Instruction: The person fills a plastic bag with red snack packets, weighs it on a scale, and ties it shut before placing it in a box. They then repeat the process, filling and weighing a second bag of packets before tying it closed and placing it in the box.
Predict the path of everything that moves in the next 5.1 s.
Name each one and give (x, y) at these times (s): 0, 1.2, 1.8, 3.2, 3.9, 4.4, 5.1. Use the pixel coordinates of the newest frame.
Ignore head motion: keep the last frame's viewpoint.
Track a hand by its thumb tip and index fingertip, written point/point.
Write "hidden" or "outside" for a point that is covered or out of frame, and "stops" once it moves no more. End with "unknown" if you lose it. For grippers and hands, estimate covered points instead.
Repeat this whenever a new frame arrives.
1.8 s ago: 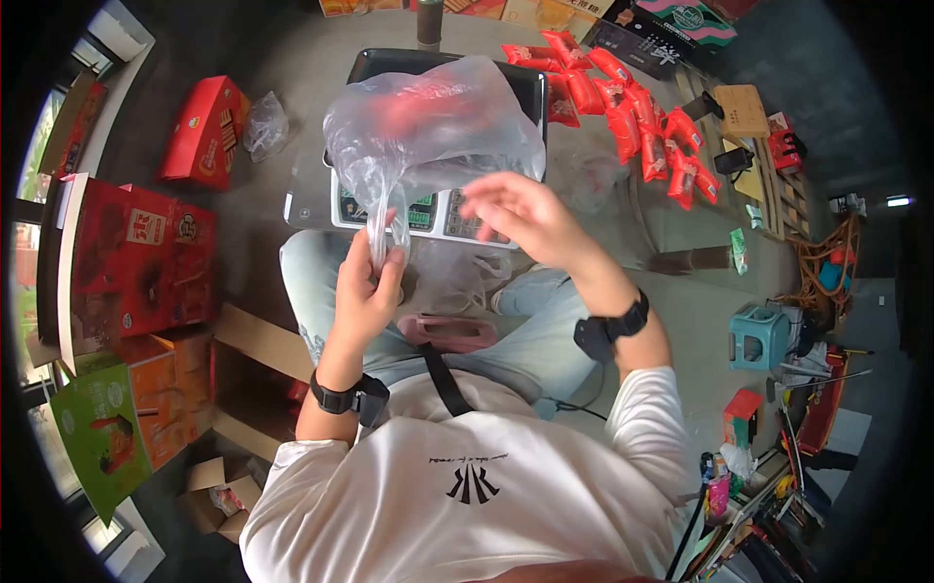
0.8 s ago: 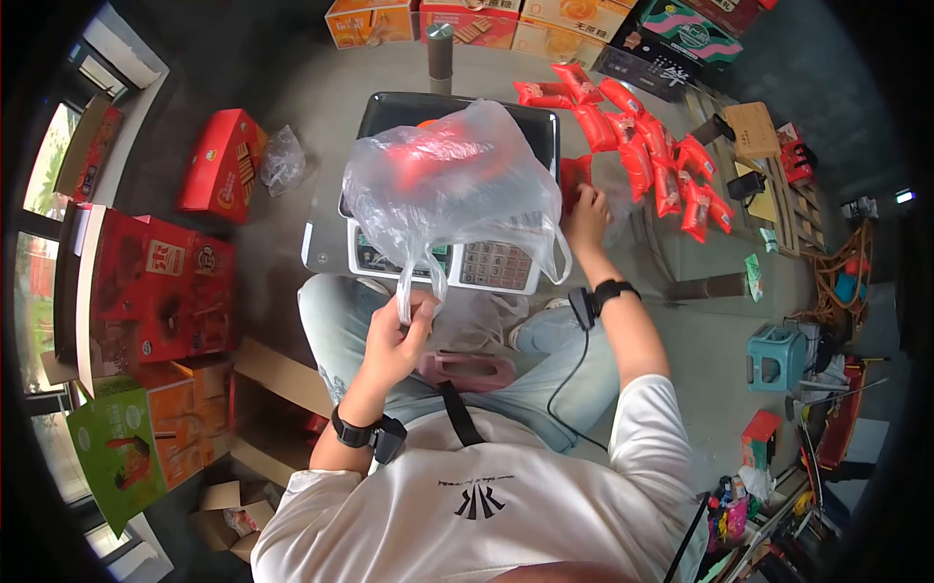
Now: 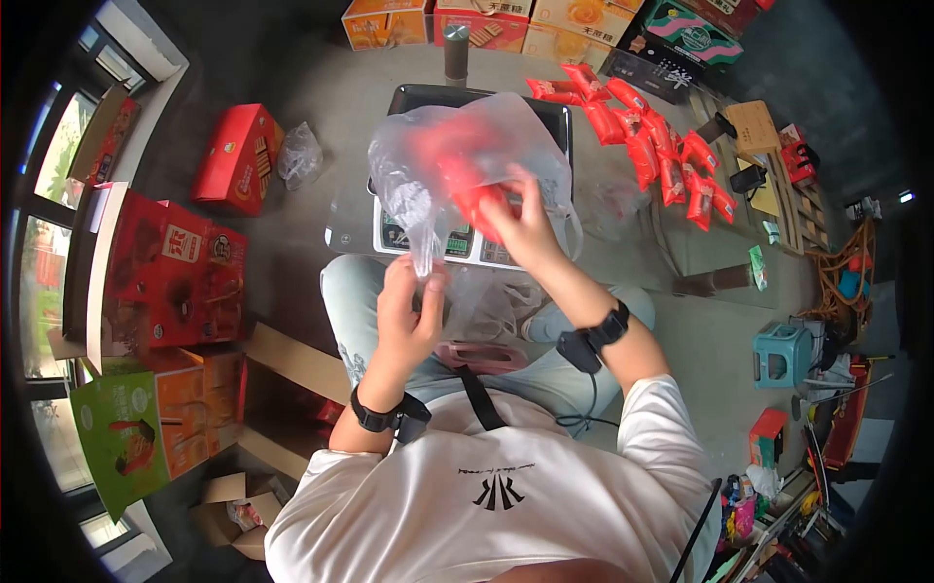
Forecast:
translucent plastic bag: (467, 160) (493, 160) (488, 159) (497, 156) (484, 152) (466, 155) (458, 147)
red snack packets: (479, 201) (453, 183) (453, 183) hidden hidden hidden hidden
red snack packets: (644, 159) (630, 166) (610, 230) (512, 163) (512, 163) hidden hidden
red snack packets: (673, 181) (673, 181) (673, 181) (673, 175) (616, 227) (488, 175) (444, 130)
left hand: (430, 276)/(433, 270) (438, 276)/(442, 283) (431, 258)/(435, 231) (458, 275)/(452, 255) (465, 254)/(464, 237) (458, 271)/(449, 231) (448, 248)/(442, 214)
right hand: (484, 204)/(509, 170) (623, 180)/(646, 164) (586, 248)/(619, 229) (669, 188)/(694, 182) (596, 253)/(616, 237) (471, 174)/(485, 168) (430, 141)/(464, 101)

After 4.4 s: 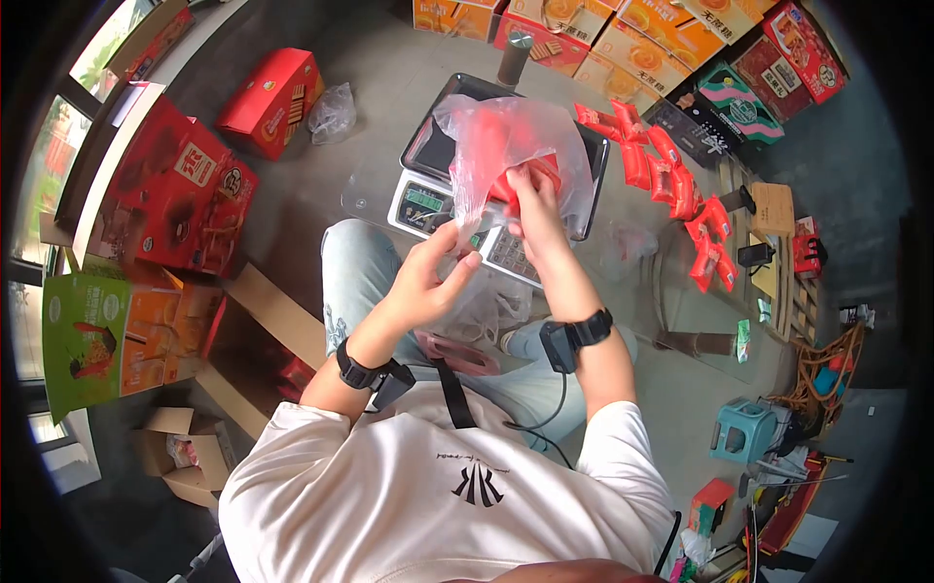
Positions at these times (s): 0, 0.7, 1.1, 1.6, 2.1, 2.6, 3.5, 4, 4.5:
translucent plastic bag: (514, 154) (509, 144) (515, 140) (544, 141) (545, 149) (531, 124) (495, 130) (542, 96) (526, 124)
red snack packets: (522, 181) (493, 127) hidden hidden hidden hidden hidden hidden hidden
red snack packets: (703, 267) (703, 267) (703, 267) (704, 257) (701, 259) (672, 249) (520, 160) hidden hidden
left hand: (474, 262)/(476, 221) (472, 236)/(475, 203) (455, 216)/(451, 215) (467, 186)/(456, 145) (480, 181)/(465, 128) outside/(510, 3) (456, 23)/(470, 26) outside (489, 30)/(488, 23)
right hand: (508, 175)/(520, 174) (475, 134)/(519, 106) (576, 244)/(583, 235) (683, 261)/(708, 259) (685, 274)/(705, 280) (658, 259)/(667, 254) (571, 172)/(613, 134) (658, 38)/(655, 36) (624, 106)/(631, 98)

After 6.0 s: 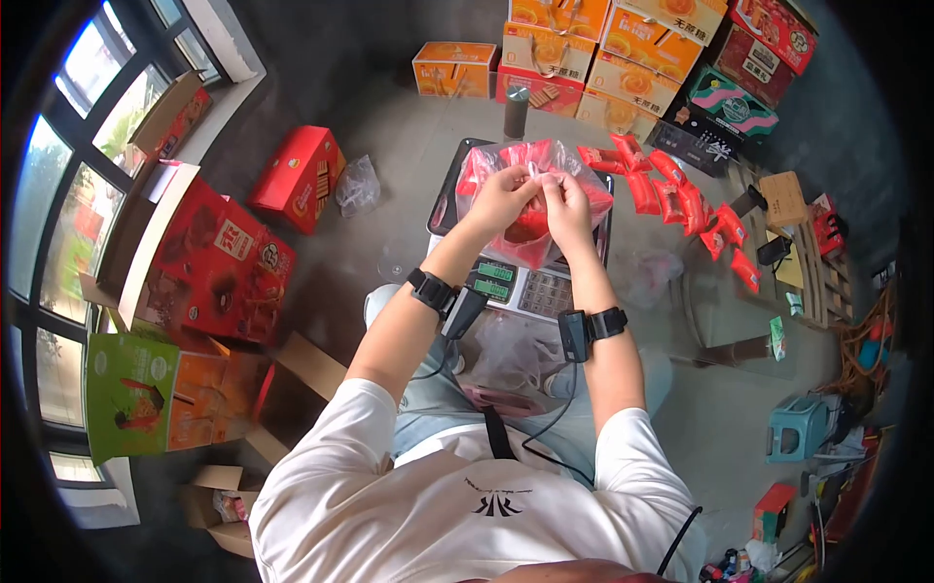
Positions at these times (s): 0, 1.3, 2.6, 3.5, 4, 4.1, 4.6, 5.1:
translucent plastic bag: (531, 189) (538, 192) (532, 198) (534, 217) (532, 250) (530, 249) (487, 266) (308, 411)
left hand: (541, 180)/(542, 186) (482, 151)/(474, 158) (385, 254)/(394, 262) (533, 235)/(533, 217) (522, 255)/(532, 243) (513, 245)/(516, 231) (405, 251)/(398, 252) (262, 420)/(275, 408)
right hand: (541, 178)/(536, 183) (606, 205)/(600, 205) (691, 328)/(683, 330) (669, 325)/(668, 331) (552, 275)/(558, 261) (559, 264)/(563, 263) (579, 250)/(563, 256) (296, 349)/(295, 364)

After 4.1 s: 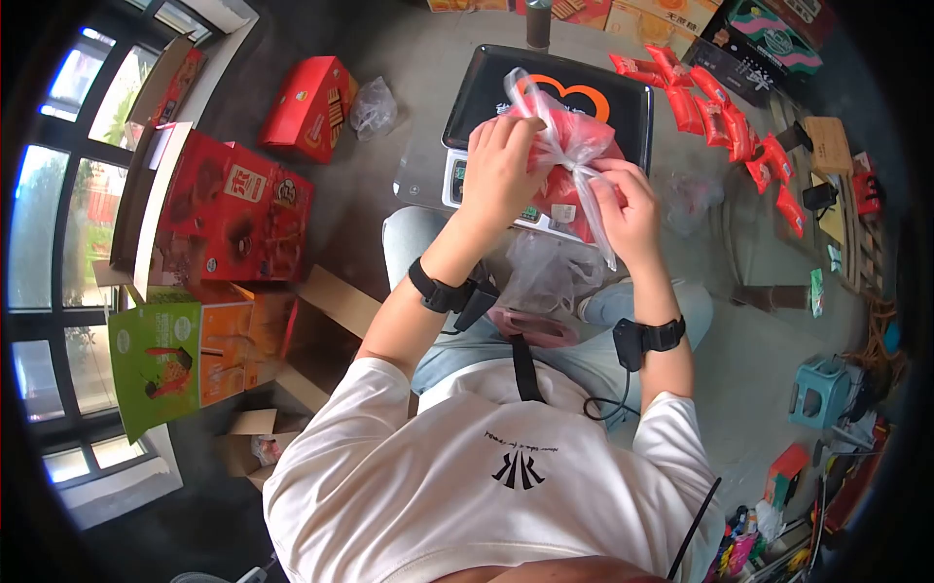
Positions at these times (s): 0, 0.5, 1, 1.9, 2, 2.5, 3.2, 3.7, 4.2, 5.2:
translucent plastic bag: (560, 163) (511, 182) (331, 348) (390, 368) (390, 367) (388, 366) (369, 368) (342, 363) (450, 297) (536, 213)
left hand: (539, 158)/(541, 141) (408, 171)/(400, 172) (285, 364)/(298, 350) (361, 394)/(373, 386) (372, 397)/(384, 398) (393, 392)/(404, 394) (374, 398)/(376, 397) (319, 397)/(323, 396) (413, 315)/(427, 306) (481, 232)/(465, 188)
right hand: (595, 181)/(599, 180) (619, 165)/(599, 172) (308, 289)/(309, 304) (364, 326)/(365, 330) (363, 324)/(361, 330) (376, 322)/(371, 331) (369, 363)/(373, 351) (347, 342)/(354, 330) (464, 282)/(440, 264) (550, 256)/(613, 202)

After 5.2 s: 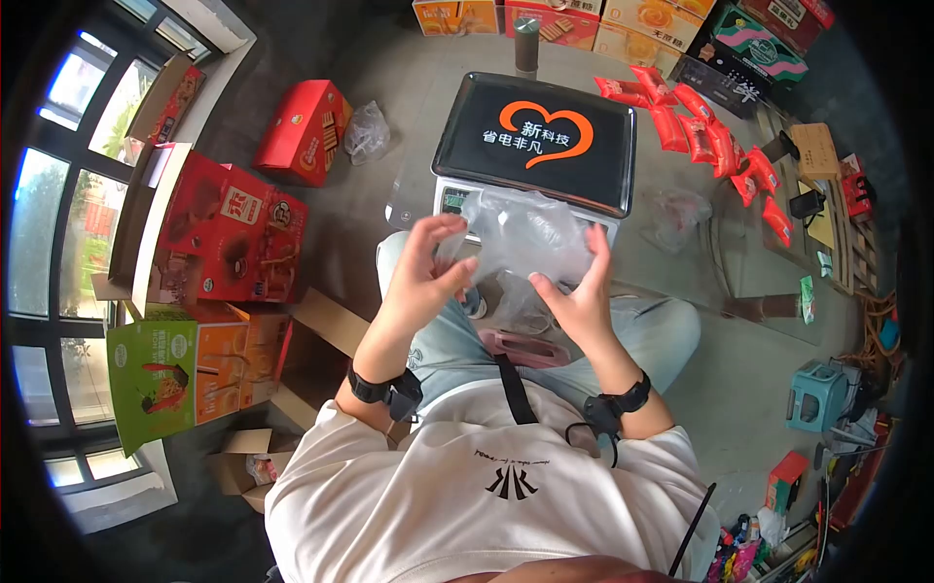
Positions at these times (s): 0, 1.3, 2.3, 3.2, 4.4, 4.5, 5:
translucent plastic bag: (522, 240) (417, 249) (548, 175) (563, 162) (566, 156) (569, 153) (560, 159)
red snack packet: (699, 140) (699, 140) (699, 140) (699, 140) (696, 132) (697, 139) (662, 216)
red snack packet: hidden hidden hidden (725, 149) (718, 144) (719, 156) (688, 223)
left hand: (467, 262)/(451, 220) (275, 290)/(245, 292) (491, 266)/(497, 252) (483, 232)/(488, 219) (491, 221)/(497, 218) (496, 224)/(502, 220) (488, 239)/(495, 232)
right hand: (533, 283)/(594, 228) (662, 322)/(702, 318) (618, 239)/(624, 245) (713, 286)/(706, 296) (688, 155)/(715, 148) (687, 164)/(713, 159) (653, 239)/(682, 221)

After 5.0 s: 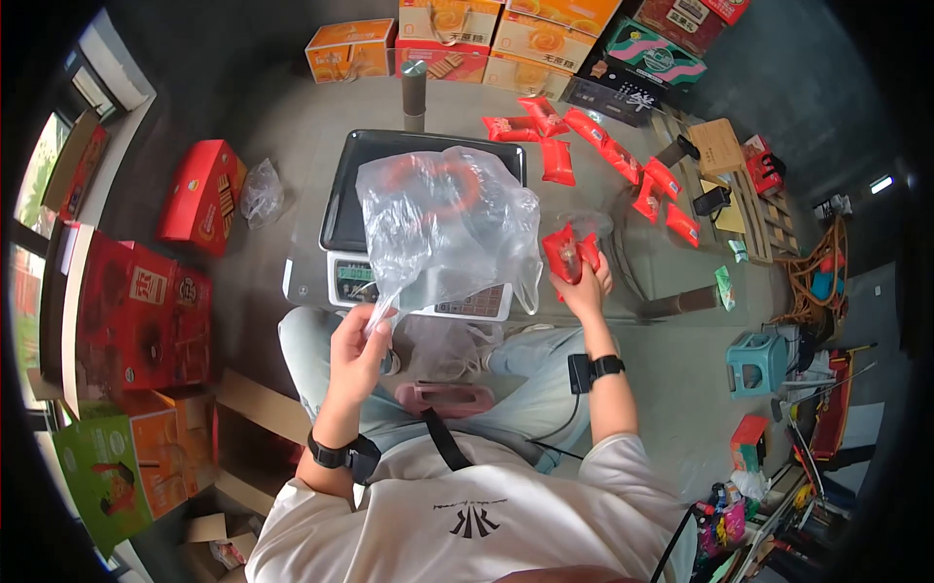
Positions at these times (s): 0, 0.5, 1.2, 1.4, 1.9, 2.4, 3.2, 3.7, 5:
translucent plastic bag: (450, 226) (433, 231) (346, 232) (361, 243) (321, 327) (484, 216) (357, 208) (381, 209) (380, 209)
red snack packet: (562, 255) (466, 307) (367, 256) (346, 292) (346, 343) (328, 298) (300, 208) stops
red snack packet: (590, 254) (577, 289) (577, 289) (577, 289) (577, 289) (577, 289) (588, 276) (675, 293) (662, 271)
left hand: (386, 322)/(392, 312) (418, 343)/(422, 309) (449, 318)/(444, 274) (460, 340)/(473, 309) (460, 341)/(457, 334) (497, 217)/(497, 206) (453, 224)/(452, 207) (439, 265)/(448, 250) (434, 274)/(419, 224)
right hand: (555, 276)/(584, 252) (481, 334)/(498, 282) (406, 293)/(413, 265) (402, 316)/(401, 289) (402, 277)/(401, 260) (539, 167)/(528, 154) (564, 255)/(582, 247) (638, 278)/(663, 278) (663, 275)/(701, 270)

